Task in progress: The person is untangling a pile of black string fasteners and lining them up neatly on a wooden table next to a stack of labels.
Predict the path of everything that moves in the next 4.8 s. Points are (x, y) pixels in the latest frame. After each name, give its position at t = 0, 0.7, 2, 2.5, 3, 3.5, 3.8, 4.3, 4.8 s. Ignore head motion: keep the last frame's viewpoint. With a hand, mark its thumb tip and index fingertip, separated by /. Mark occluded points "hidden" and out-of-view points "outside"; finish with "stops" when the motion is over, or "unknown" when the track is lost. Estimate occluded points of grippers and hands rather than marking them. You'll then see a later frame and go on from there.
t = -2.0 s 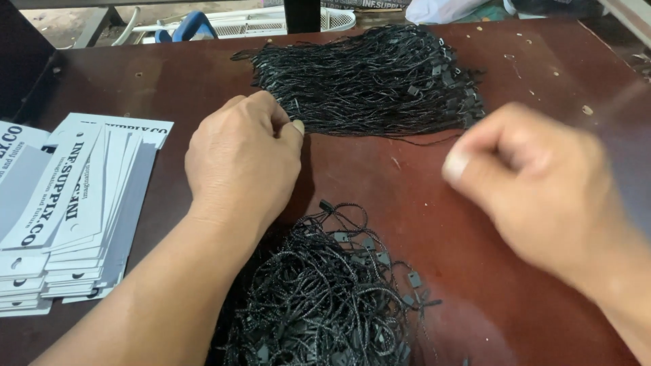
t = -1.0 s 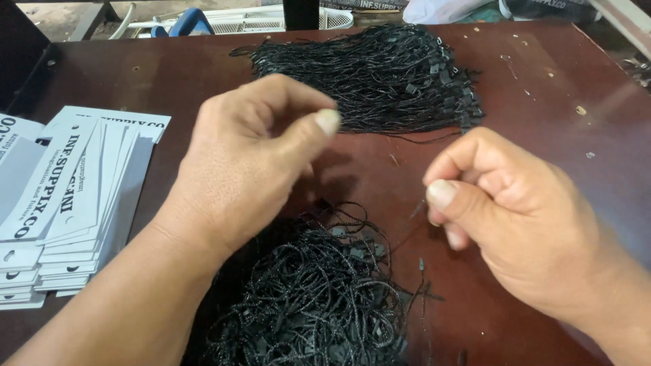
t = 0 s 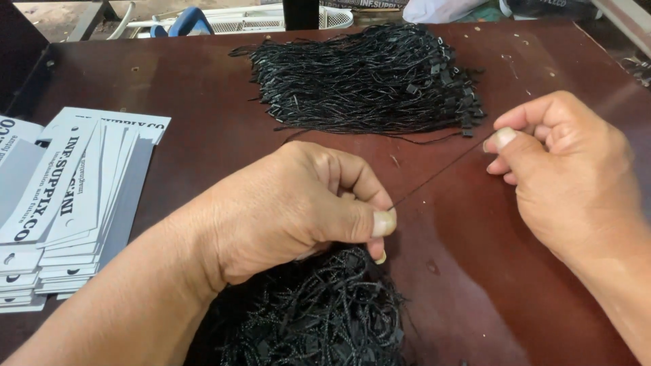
black string fastener: (422, 186) (437, 192) (471, 170) (438, 171) (460, 120) (409, 132) (374, 153) (375, 143) (373, 151)
left hand: (397, 223)/(388, 232) (461, 228)/(461, 179) (335, 229)/(350, 217) (455, 225)/(454, 239) (356, 116)/(363, 143) (297, 128)/(304, 148) (268, 145)/(278, 157) (272, 140)/(279, 151) (276, 135)/(280, 145)
right hand: (509, 136)/(500, 133) (454, 135)/(465, 121) (600, 124)/(612, 109) (486, 76)/(499, 68) (556, 124)/(558, 113) (527, 131)/(531, 120) (482, 158)/(464, 155) (483, 143)/(459, 137) (465, 140)/(450, 134)

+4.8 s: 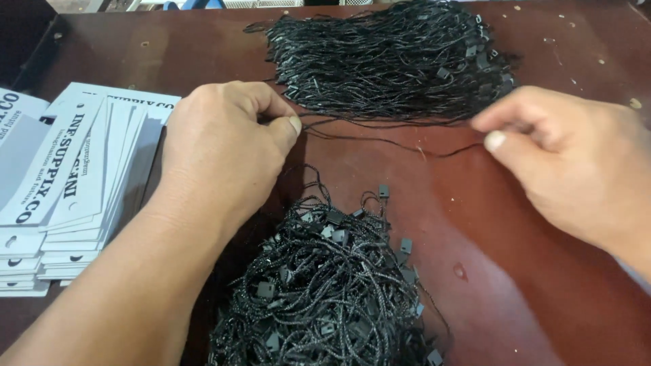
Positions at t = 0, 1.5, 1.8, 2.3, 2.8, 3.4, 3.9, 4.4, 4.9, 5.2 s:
black string fastener: (395, 143) (406, 122) (423, 124) hidden hidden hidden hidden hidden hidden hidden
black string fastener: hidden hidden hidden (362, 202) (362, 211) (365, 201) (445, 144) (482, 178) (399, 141) (401, 124)
left hand: (289, 122)/(294, 134) (295, 103)/(295, 103) (321, 125)/(328, 130) (323, 129)/(320, 130) (305, 102)/(314, 130) (298, 99)/(318, 108) (436, 183)/(428, 202) (425, 238)/(412, 237) (278, 140)/(287, 154) (287, 116)/(291, 132)
right hand: (498, 134)/(480, 126) (513, 117)/(516, 119) (542, 116)/(529, 112) (494, 142)/(470, 126) (398, 229)/(366, 202) (399, 200)/(417, 205) (492, 106)/(503, 90) (576, 115)/(574, 106) (516, 137)/(507, 140) (512, 122)/(508, 132)

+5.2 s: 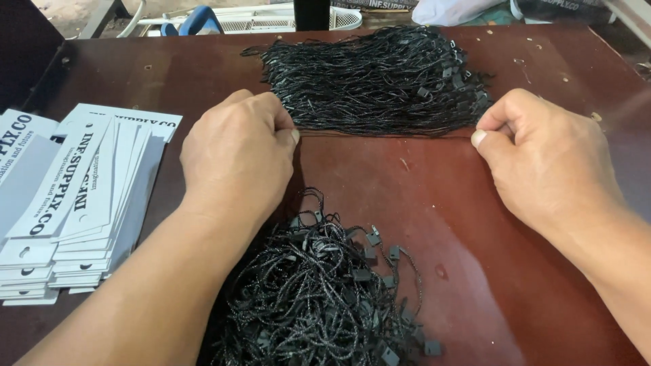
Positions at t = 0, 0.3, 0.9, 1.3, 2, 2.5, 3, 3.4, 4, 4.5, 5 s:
black string fastener: hidden (416, 271) (403, 272) (396, 272) (424, 257) (436, 174) (419, 183) (442, 145) (428, 140) (406, 176) (396, 144)
left hand: (281, 129)/(285, 144) (290, 123)/(281, 135) (265, 105)/(270, 106) (264, 108)/(275, 110) (462, 211)/(440, 183) (449, 199)/(452, 171) (457, 204)/(455, 195) (390, 166)/(398, 183) (336, 137)/(338, 151) (322, 170)/(322, 187) (296, 136)/(300, 150)
right hand: (486, 133)/(483, 142) (480, 128)/(484, 138) (394, 248)/(378, 230) (409, 234)/(405, 234) (439, 181)/(429, 169) (437, 138)/(445, 128) (417, 147)/(419, 147) (497, 121)/(498, 108) (518, 138)/(519, 132) (497, 155)/(472, 145) (497, 141)/(494, 147)

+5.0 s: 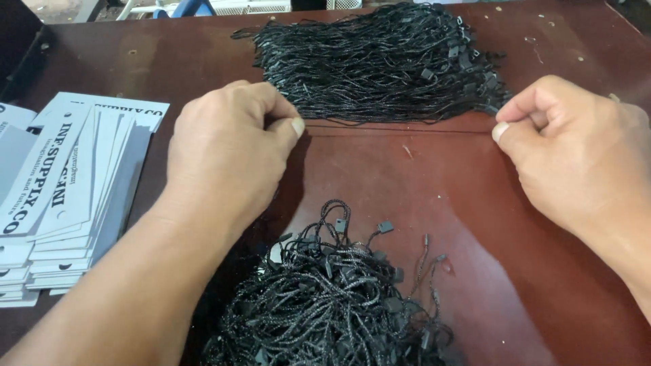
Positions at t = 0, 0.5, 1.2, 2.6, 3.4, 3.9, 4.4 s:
black string fastener: (399, 129) (395, 121) (389, 119) hidden hidden hidden hidden
black string fastener: hidden hidden hidden (389, 230) (485, 172) (497, 197) (464, 168)
left hand: (289, 122)/(294, 138) (297, 116)/(284, 131) (288, 199)/(249, 189) (365, 171)/(341, 178) (435, 251)/(445, 245) (397, 253)/(420, 235) (524, 221)/(473, 101)
right hand: (508, 123)/(504, 131) (495, 114)/(508, 119) (426, 161)/(418, 165) (428, 180)/(438, 186) (594, 91)/(585, 86) (624, 115)/(635, 86) (523, 162)/(508, 153)

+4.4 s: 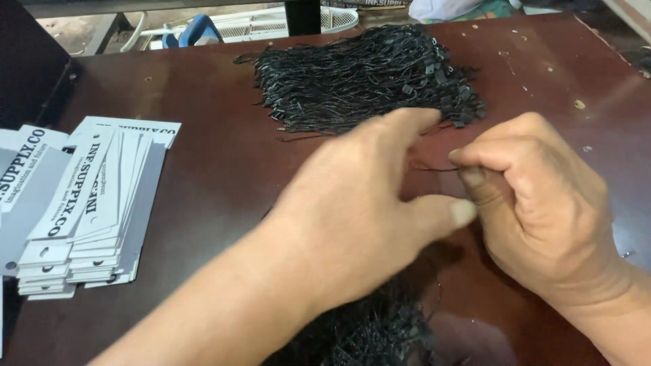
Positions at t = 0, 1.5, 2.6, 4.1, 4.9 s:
black string fastener: (427, 170) (387, 134) (381, 130) hidden hidden
left hand: (464, 209)/(432, 115) (280, 143)/(288, 159) (291, 130)/(285, 140) (334, 172)/(327, 184) (333, 173)/(327, 183)
right hand: (471, 163)/(462, 156) (502, 127)/(487, 128) (464, 110)/(477, 125) (401, 196)/(417, 212) (385, 228)/(408, 241)

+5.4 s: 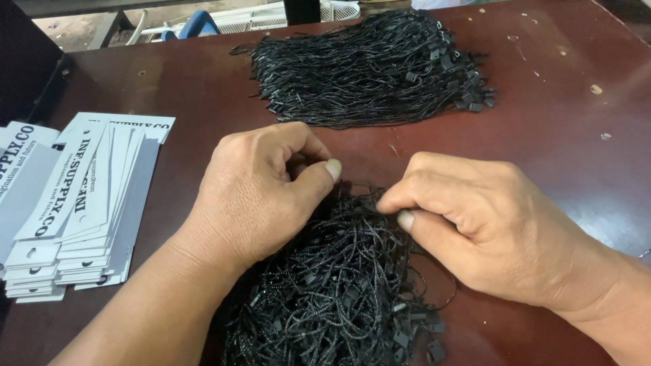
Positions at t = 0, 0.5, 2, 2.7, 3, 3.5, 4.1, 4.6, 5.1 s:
black string fastener: (366, 211) (366, 213) (400, 194) (394, 197) (398, 188) (458, 118) (392, 129) (384, 127) (380, 124)
left hand: (331, 165)/(327, 178) (332, 165)/(327, 179) (411, 202)/(411, 181) (357, 203)/(357, 217) (433, 212)/(433, 158) (391, 144)/(387, 172) (283, 140)/(286, 154) (280, 135)/(280, 145) (281, 127)/(273, 138)
right hand: (402, 210)/(384, 212) (407, 199)/(389, 206) (408, 182)/(422, 184) (420, 174)/(435, 165) (407, 181)/(421, 183) (538, 79)/(544, 65) (509, 117)/(504, 115) (484, 113)/(493, 118) (480, 104)/(485, 115)

